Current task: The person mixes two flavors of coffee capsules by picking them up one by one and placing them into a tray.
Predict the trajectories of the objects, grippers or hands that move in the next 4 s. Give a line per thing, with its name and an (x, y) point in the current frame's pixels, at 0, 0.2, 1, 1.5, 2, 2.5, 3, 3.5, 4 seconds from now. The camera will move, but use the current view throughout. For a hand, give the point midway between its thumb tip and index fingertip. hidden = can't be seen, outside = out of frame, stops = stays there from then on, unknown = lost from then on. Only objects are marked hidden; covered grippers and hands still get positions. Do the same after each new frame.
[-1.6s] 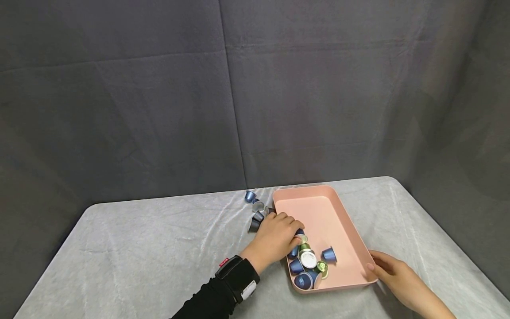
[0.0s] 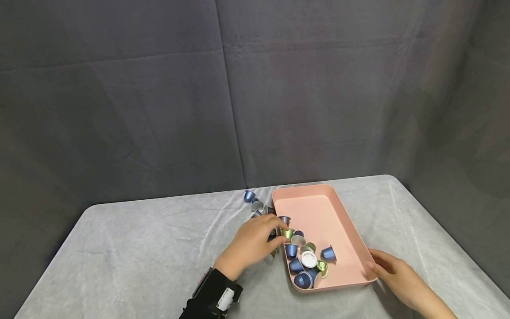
green coffee capsule: (269, 257) (269, 257) (270, 254) (273, 257) (273, 262) (272, 262) (270, 255) (270, 248) (285, 247)
left hand: (286, 230) (282, 231) (273, 246) (274, 251) (275, 256) (274, 256) (273, 248) (272, 241) (286, 239)

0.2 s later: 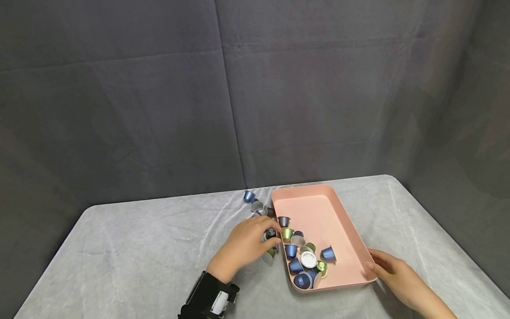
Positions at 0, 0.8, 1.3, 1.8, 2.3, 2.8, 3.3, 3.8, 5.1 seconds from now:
green coffee capsule: (269, 256) (270, 254) (273, 257) (273, 262) (272, 262) (270, 255) (270, 248) (284, 247) (328, 270)
left hand: (281, 231) (273, 246) (273, 251) (274, 256) (274, 256) (273, 248) (272, 241) (286, 239) (327, 262)

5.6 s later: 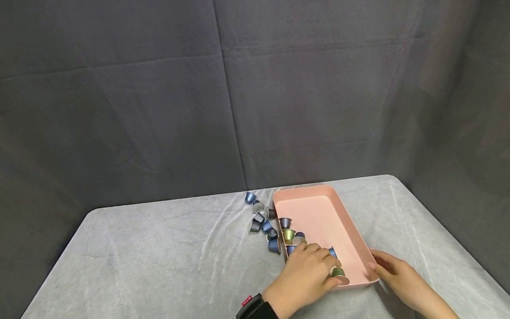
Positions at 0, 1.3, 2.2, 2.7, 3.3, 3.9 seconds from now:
left hand: (336, 268) (315, 239) (279, 224) (263, 220) (257, 221) (255, 224)

